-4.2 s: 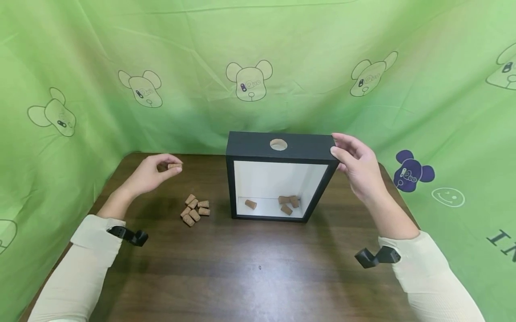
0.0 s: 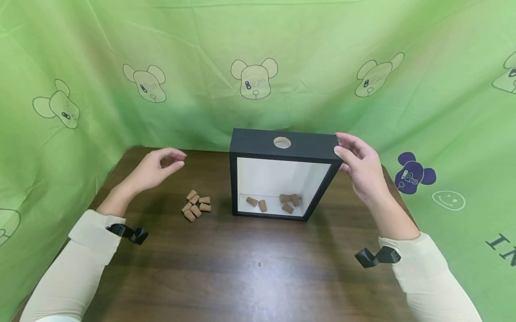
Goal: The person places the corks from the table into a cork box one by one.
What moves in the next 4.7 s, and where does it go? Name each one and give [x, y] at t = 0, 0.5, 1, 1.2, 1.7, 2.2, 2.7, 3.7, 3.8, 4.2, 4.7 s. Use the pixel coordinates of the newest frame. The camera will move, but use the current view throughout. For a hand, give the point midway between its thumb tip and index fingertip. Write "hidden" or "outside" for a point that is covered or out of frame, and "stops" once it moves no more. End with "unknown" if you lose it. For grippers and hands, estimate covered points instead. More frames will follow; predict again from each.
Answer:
brown cork: [191, 195] [191, 195] [191, 195] [191, 195] [193, 194] [191, 194] [185, 194] [179, 155] [181, 151] [199, 137] [236, 128]
left hand: [199, 160] [192, 191] [199, 198] [201, 198] [207, 193] [206, 194] [200, 193] [195, 155] [198, 150] [217, 136] [253, 128]

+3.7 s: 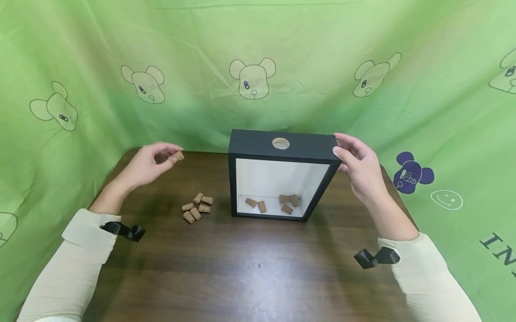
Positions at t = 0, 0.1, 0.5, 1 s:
brown cork: [177, 157] [180, 152] [197, 138] [235, 129]
left hand: [194, 155] [196, 151] [216, 137] [251, 129]

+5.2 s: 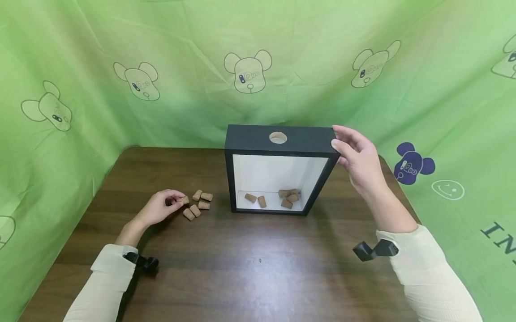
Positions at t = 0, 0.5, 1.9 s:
brown cork: [183, 200] [177, 183] [243, 129]
left hand: [197, 201] [193, 184] [259, 128]

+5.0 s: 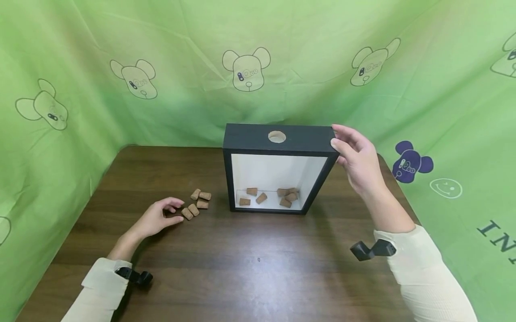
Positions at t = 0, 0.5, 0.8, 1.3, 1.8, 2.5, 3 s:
brown cork: [187, 214] [187, 213] [188, 212] [182, 213] [169, 195] [181, 149] [211, 115]
left hand: [197, 211] [202, 211] [202, 212] [194, 211] [181, 194] [192, 147] [224, 113]

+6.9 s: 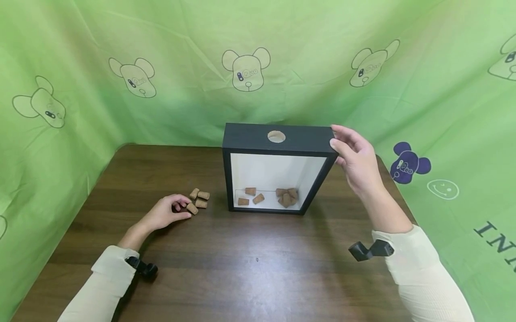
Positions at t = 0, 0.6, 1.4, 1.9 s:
brown cork: [192, 208] [193, 211] [192, 210] [185, 198]
left hand: [204, 209] [205, 211] [203, 212] [197, 199]

